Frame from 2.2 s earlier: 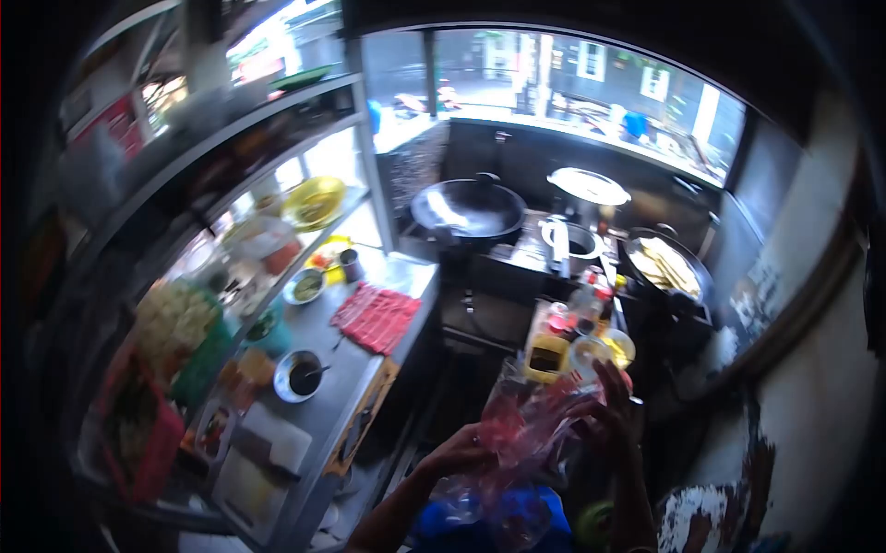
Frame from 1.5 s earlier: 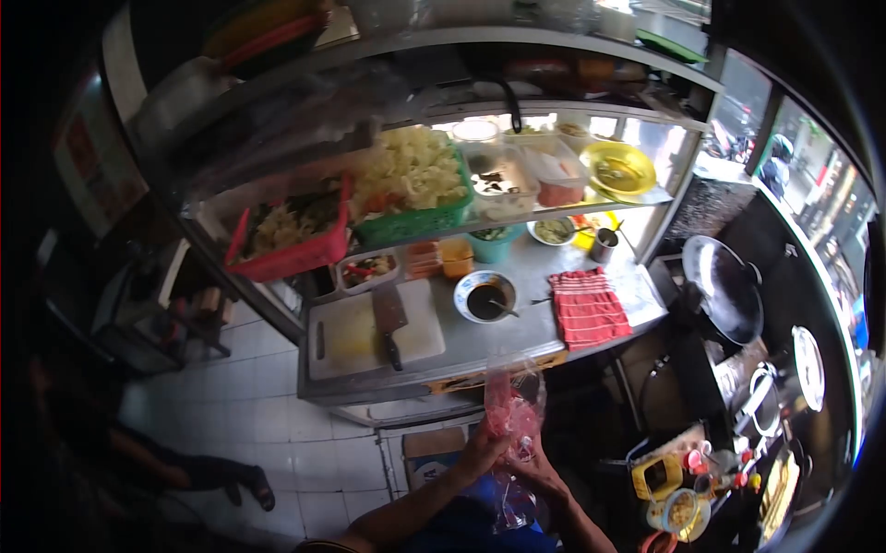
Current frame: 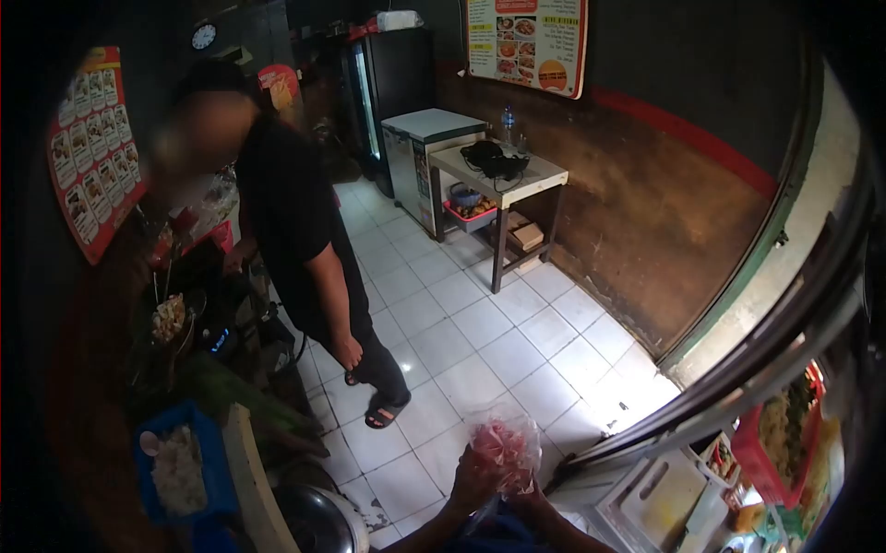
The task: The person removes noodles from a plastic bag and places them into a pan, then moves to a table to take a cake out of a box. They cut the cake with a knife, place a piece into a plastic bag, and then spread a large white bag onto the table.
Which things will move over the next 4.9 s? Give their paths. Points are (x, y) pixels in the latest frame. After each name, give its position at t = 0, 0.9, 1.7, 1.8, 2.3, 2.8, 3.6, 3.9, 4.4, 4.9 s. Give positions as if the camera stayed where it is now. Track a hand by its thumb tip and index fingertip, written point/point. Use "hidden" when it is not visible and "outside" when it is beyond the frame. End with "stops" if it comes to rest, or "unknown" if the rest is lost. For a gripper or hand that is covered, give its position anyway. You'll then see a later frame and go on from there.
clear plastic bag with red print: (504, 451) (477, 266) (421, 178) (414, 170) (382, 157) (358, 141) (341, 135) (338, 125) (345, 129) (332, 124)
left hand: (507, 467)/(485, 434) (472, 248)/(466, 239) (417, 173)/(411, 171) (411, 166)/(404, 165) (365, 146)/(352, 156) (357, 133)/(350, 134) (338, 128)/(334, 130) (334, 120)/(327, 123) (322, 140)/(320, 143) (322, 160)/(320, 163)
right hand: (495, 477)/(491, 457) (472, 257)/(472, 249) (412, 166)/(415, 162) (408, 151)/(408, 156) (383, 146)/(380, 149) (358, 134)/(355, 133) (339, 128)/(336, 126) (337, 120)/(336, 120) (344, 124)/(344, 124) (333, 121)/(334, 119)

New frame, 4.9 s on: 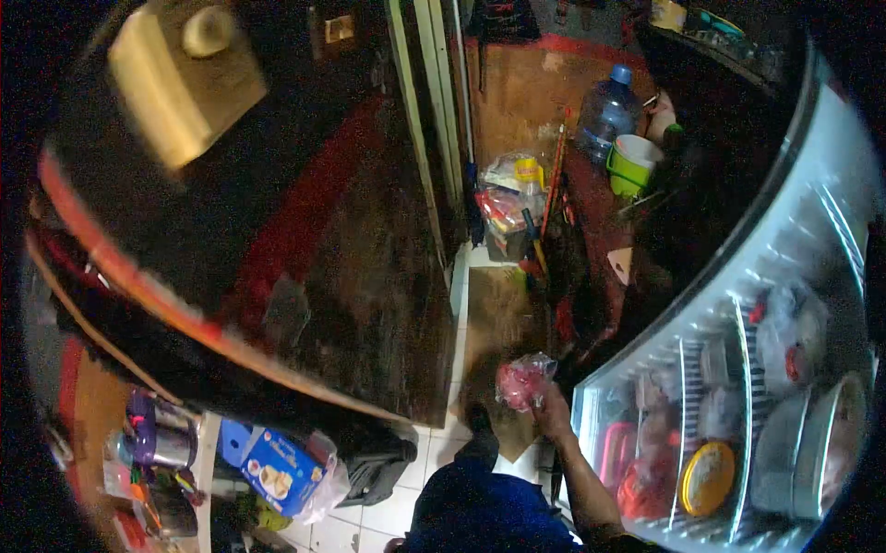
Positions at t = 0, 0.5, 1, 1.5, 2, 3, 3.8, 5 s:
clear plastic bag with red print: (523, 382) (549, 271) (519, 176) (522, 187) hidden hidden hidden hidden
blue cake box: (278, 470) (278, 470) (278, 470) (278, 470) (278, 470) (278, 470) (277, 476) outside
left hand: (413, 524)/(406, 522) (420, 361)/(413, 361) (434, 344)/(427, 349) (440, 335)/(433, 344) (461, 403)/(454, 412) (494, 522)/(491, 520) (261, 508)/(273, 507) outside
right hand: (529, 400)/(539, 380) (550, 276)/(562, 259) (536, 148)/(545, 145) (534, 162)/(543, 157) (481, 191)/(484, 177) (383, 475)/(388, 477) (284, 454)/(300, 445) (234, 516)/(238, 514)

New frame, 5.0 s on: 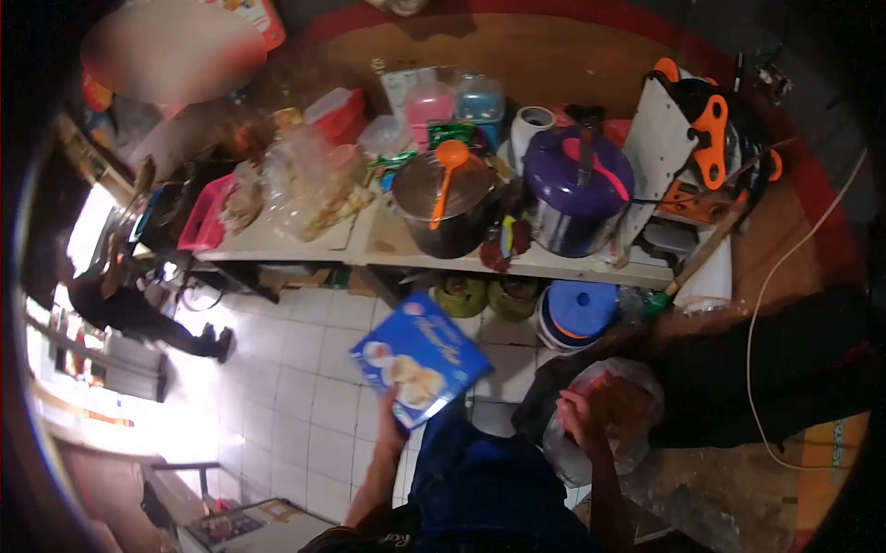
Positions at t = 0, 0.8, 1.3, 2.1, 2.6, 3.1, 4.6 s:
blue cake box: (418, 359) (352, 229) stops
orange cake box: (619, 402) (619, 402) (619, 402) (614, 410) (611, 414) (615, 417) (643, 427)
knife with green handle: (508, 221) (507, 202) (508, 221) (628, 445) (640, 431) (646, 431) (652, 466)
left hand: (395, 387)/(405, 374) (337, 256)/(344, 263) (341, 259)/(348, 268) (573, 420)/(576, 409) (580, 418)/(575, 419) (585, 416)/(582, 419) (639, 378)/(631, 384)
right hand: (566, 405)/(560, 398) (497, 239)/(502, 235) (499, 269)/(511, 260) (586, 468)/(598, 464) (601, 472)/(616, 467) (609, 471)/(631, 464) (597, 504)/(608, 501)

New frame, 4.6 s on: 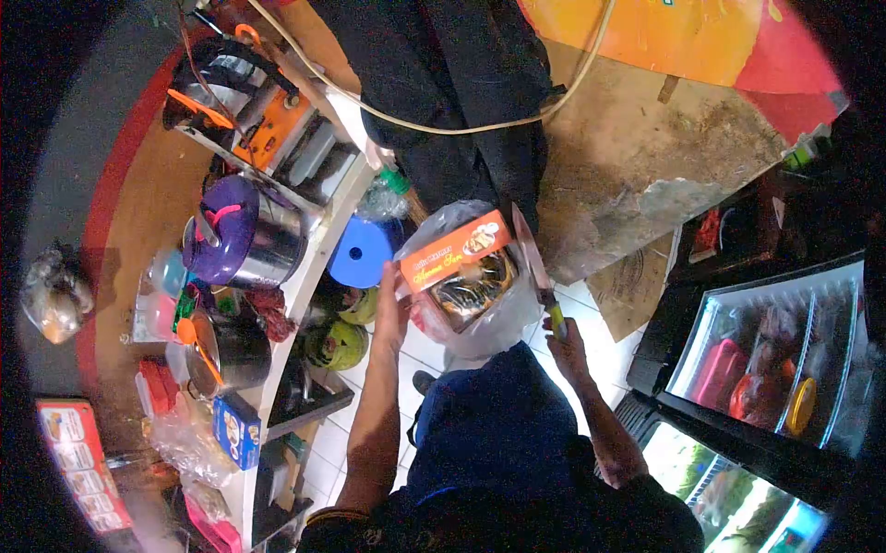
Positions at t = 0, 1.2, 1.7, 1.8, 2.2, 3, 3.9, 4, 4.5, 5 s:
knife with green handle: (533, 260) (453, 188) (447, 200) (468, 199) (454, 222) (449, 215) (449, 212) (449, 213) (455, 217) (527, 317)
left hand: (385, 264)/(408, 263) (429, 287)/(419, 266) (508, 358)/(492, 339) (513, 361)/(498, 343) (541, 336)/(530, 314) (465, 323)/(439, 309) (458, 322)/(440, 310) (456, 319)/(446, 311) (440, 295)/(434, 292) (428, 283)/(418, 274)
right hand: (550, 336)/(554, 322) (404, 257)/(409, 233) (489, 290)/(493, 267) (507, 280)/(510, 261) (500, 291)/(499, 277) (502, 281)/(498, 267) (498, 279)/(492, 258) (498, 279)/(492, 259) (505, 280)/(501, 262) (592, 349)/(592, 330)

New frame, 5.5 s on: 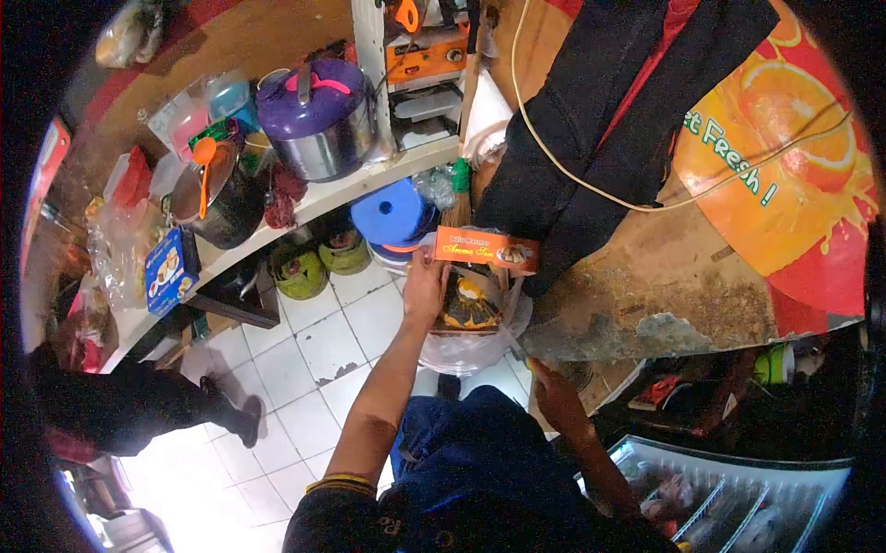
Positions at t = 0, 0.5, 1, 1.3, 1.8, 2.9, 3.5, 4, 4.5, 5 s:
knife with green handle: (512, 343) (514, 342) (507, 335) (506, 335) (502, 335) (501, 330) (501, 328) (522, 324) (511, 317) (508, 318)
right hand: (540, 383)/(535, 361) (545, 382)/(540, 361) (531, 374)/(528, 353) (526, 376)/(524, 351) (519, 371)/(518, 347) (525, 359)/(518, 341) (528, 339)/(523, 336) (560, 343)/(549, 327) (549, 347)/(538, 327) (547, 348)/(533, 327)

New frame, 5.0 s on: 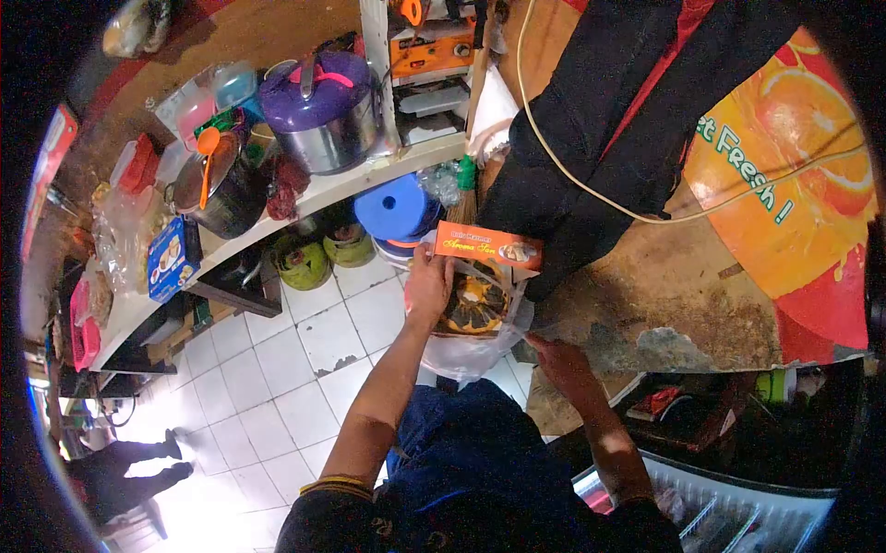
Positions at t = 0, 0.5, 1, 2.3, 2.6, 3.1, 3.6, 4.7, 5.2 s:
knife with green handle: (504, 324) (495, 319) (497, 320) (503, 331) (508, 333) (498, 334) (490, 337) (487, 338) (487, 326)
right hand: (542, 356)/(529, 334) (531, 344)/(521, 325) (529, 345)/(518, 328) (535, 352)/(526, 337) (542, 357)/(534, 345) (521, 372)/(522, 351) (507, 372)/(509, 350) (501, 361)/(501, 344) (506, 334)/(504, 331)

